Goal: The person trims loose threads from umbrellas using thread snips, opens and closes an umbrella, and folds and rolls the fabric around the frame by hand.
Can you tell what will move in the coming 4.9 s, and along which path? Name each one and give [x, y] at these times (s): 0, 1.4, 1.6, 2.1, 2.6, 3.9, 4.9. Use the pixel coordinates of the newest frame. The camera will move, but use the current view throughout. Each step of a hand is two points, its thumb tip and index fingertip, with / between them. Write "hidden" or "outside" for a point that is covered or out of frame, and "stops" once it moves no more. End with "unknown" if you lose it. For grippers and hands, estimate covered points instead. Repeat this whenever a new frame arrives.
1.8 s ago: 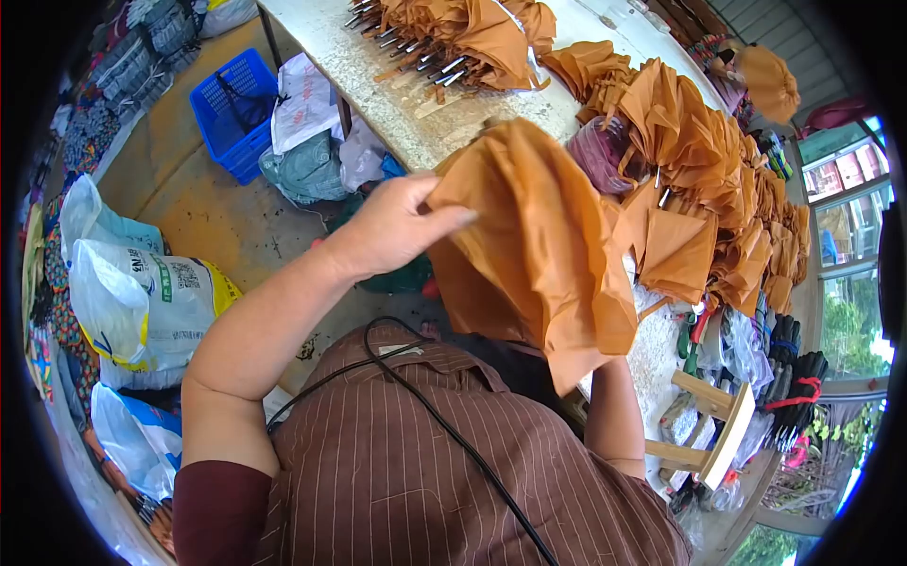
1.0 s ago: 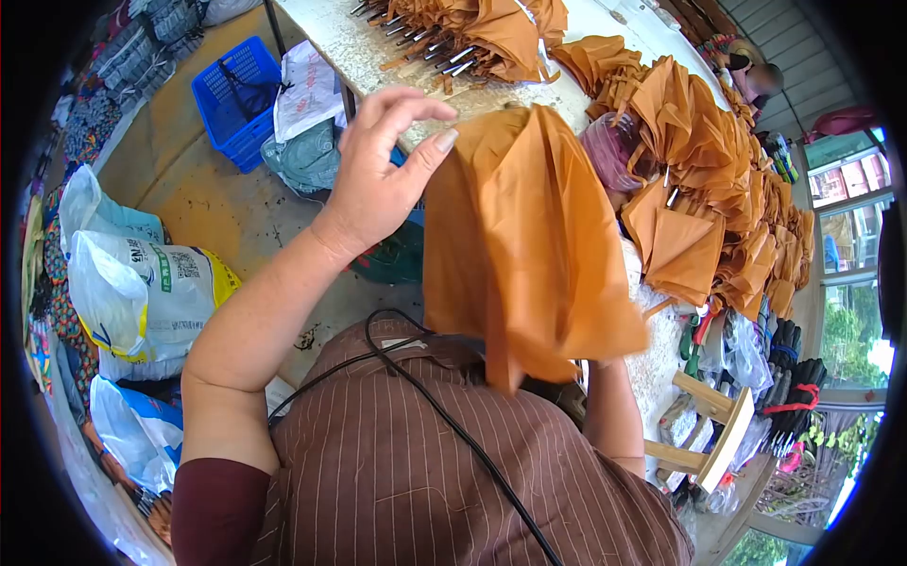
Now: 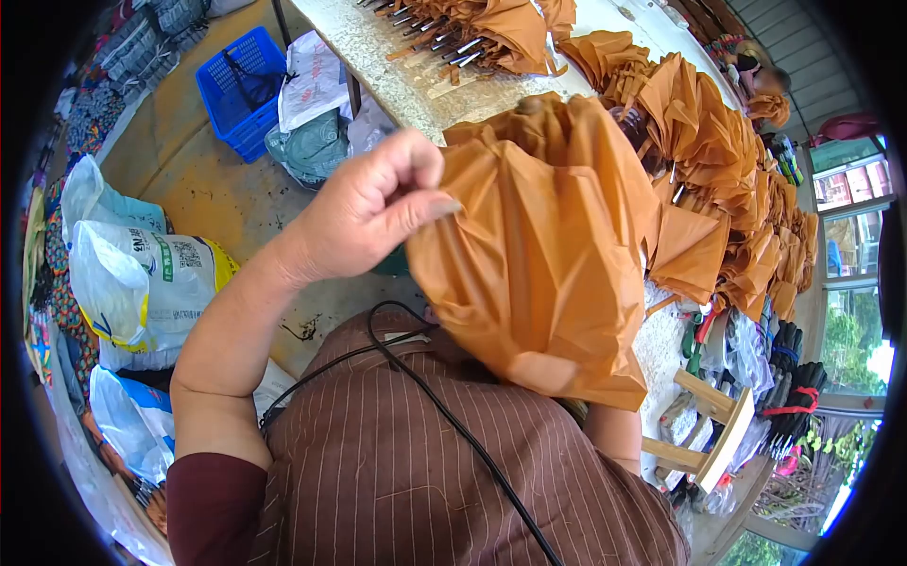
orange folding umbrella: [539, 243] [563, 221] [578, 231] [525, 240] hidden [626, 175] [557, 167]
left hand: [440, 193]/[430, 181] [469, 193]/[470, 180] [459, 176]/[465, 158] [465, 218]/[463, 182] [412, 190]/[472, 175] unknown

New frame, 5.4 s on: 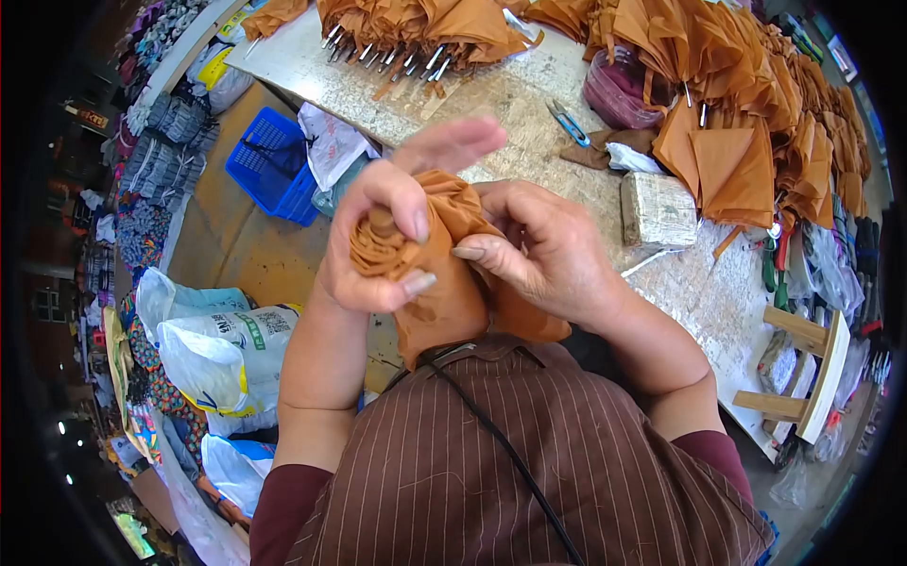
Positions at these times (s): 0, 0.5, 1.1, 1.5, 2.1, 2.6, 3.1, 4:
orange folding umbrella: [439, 262] [437, 283] [469, 331] [481, 348] [418, 226] [581, 236] [524, 173] [483, 169]
left hand: [422, 273]/[410, 223] [412, 349]/[427, 305] [464, 385]/[473, 365] [472, 403]/[480, 390] [467, 257]/[389, 45] [511, 43]/outside [499, 33]/outside [488, 132]/[473, 108]
right hand: [469, 244]/[491, 231] [486, 291]/[490, 258] [514, 359]/[532, 322] [524, 366]/[530, 341] [440, 314]/[411, 228] [590, 217]/[511, 162] [545, 237]/[516, 230] [519, 257]/[535, 228]

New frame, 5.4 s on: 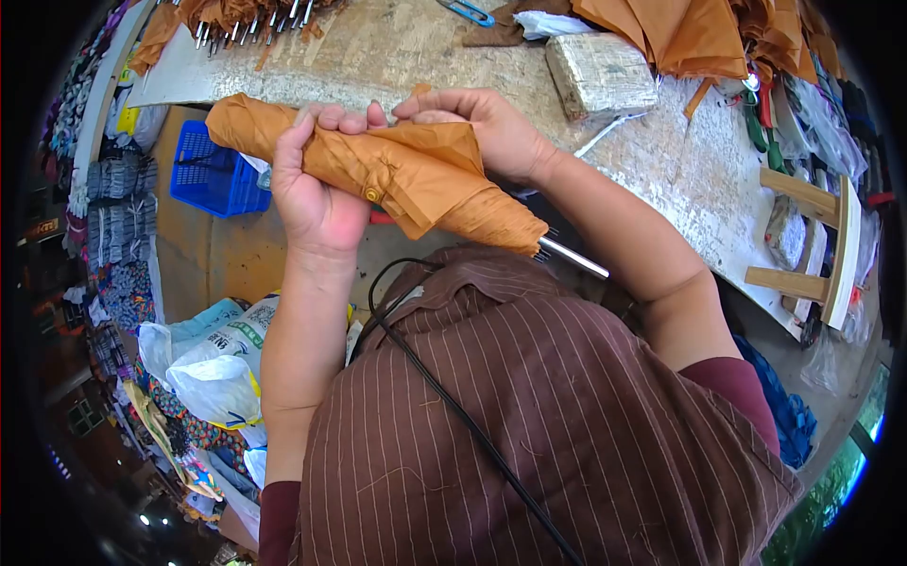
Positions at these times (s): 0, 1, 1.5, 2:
orange folding umbrella: [385, 170] [357, 178] [340, 166] [340, 158]
left hand: [304, 115]/[316, 125] [363, 137]/[362, 139] [361, 148]/[371, 146] [369, 151]/[372, 150]
right hand: [418, 121]/[401, 118] [418, 207]/[413, 201] [423, 222]/[415, 180] [428, 215]/[428, 173]

